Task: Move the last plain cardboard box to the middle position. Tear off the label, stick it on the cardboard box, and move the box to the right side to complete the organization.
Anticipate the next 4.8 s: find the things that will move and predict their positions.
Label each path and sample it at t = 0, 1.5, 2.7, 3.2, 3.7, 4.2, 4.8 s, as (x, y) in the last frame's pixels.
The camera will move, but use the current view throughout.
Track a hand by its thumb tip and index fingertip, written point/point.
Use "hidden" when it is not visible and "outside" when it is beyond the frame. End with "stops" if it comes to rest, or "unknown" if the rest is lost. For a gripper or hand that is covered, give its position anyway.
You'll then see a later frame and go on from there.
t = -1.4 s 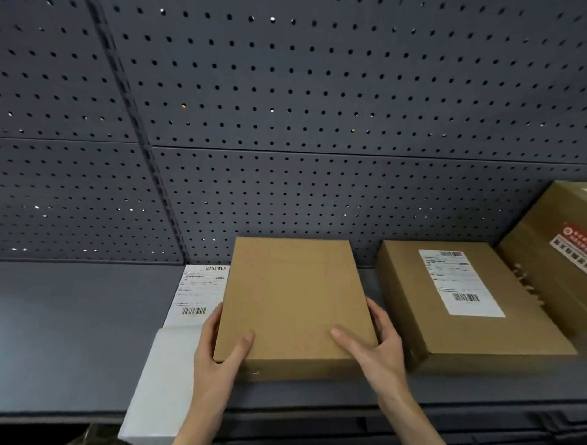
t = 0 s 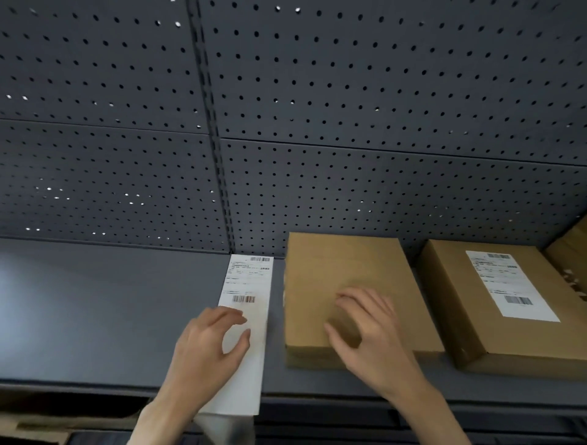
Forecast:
long strip of labels on backing paper: (244, 330) (218, 353) (216, 359) (208, 357) (202, 355) (203, 361) (230, 326)
white shipping label: hidden hidden hidden (244, 305) (276, 292) (318, 267) (345, 260)
left hand: (245, 333)/(246, 326) (199, 310)/(202, 341) (197, 351)/(194, 348) (179, 360)/(174, 362) (158, 370)/(154, 375) (134, 357)/(110, 390) (248, 300)/(255, 309)
right hand: (328, 327)/(331, 303) (226, 339)/(224, 335) (205, 327)/(201, 337) (260, 275)/(250, 284) (308, 255)/(304, 259) (356, 237)/(354, 234) (370, 231)/(367, 229)

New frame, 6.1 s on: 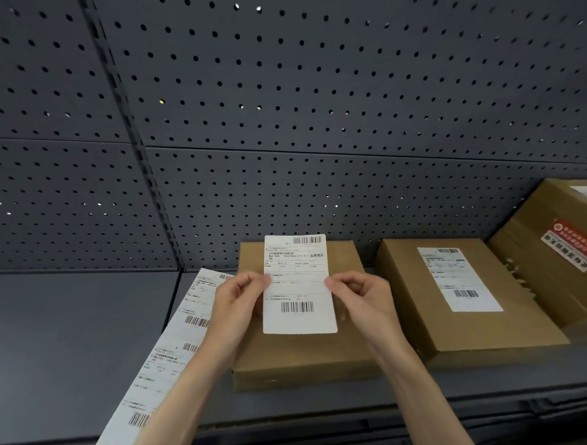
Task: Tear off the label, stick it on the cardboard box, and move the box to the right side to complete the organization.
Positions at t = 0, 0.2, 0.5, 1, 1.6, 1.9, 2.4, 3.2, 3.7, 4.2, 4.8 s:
left hand: (268, 277)/(276, 294) (273, 274)/(279, 293) (275, 272)/(271, 292) (274, 277)/(270, 293) (274, 281)/(271, 291) (275, 282)/(272, 291) (282, 274)/(281, 275) (289, 276)/(289, 251) (281, 288)/(283, 261) (280, 302)/(284, 274) (282, 319)/(287, 289)
right hand: (329, 280)/(325, 283) (334, 278)/(329, 282) (333, 280)/(331, 286) (332, 283)/(332, 290) (330, 283)/(332, 290) (328, 284)/(330, 290) (322, 274)/(321, 266) (310, 275)/(305, 253) (325, 284)/(318, 259) (320, 301)/(310, 277) (332, 313)/(320, 286)

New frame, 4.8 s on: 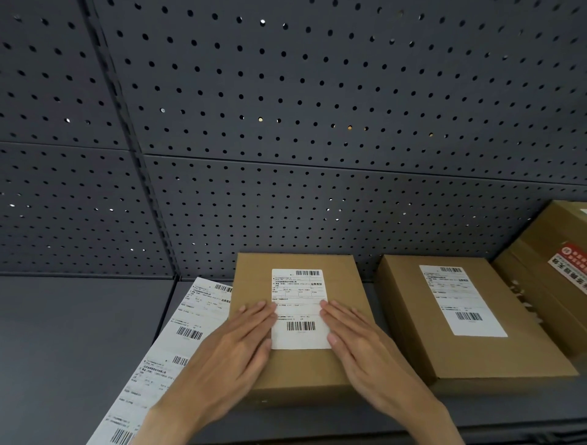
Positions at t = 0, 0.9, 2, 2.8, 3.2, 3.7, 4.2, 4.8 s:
flat brown cardboard box: (298, 323) (298, 323) (301, 327) (459, 297) (522, 294) (527, 305) (537, 308) (547, 310)
left hand: (274, 338)/(281, 305) (277, 382)/(283, 345) (263, 395)/(231, 343) (462, 369)/(395, 311) (533, 354)/(460, 306) (527, 358)/(464, 315) (521, 357)/(475, 315) (539, 369)/(484, 337)
right hand: (327, 333)/(317, 303) (332, 368)/(320, 335) (339, 387)/(374, 336) (545, 362)/(531, 306) outside/(577, 302) outside/(575, 313) outside/(585, 312) (584, 357)/(566, 327)

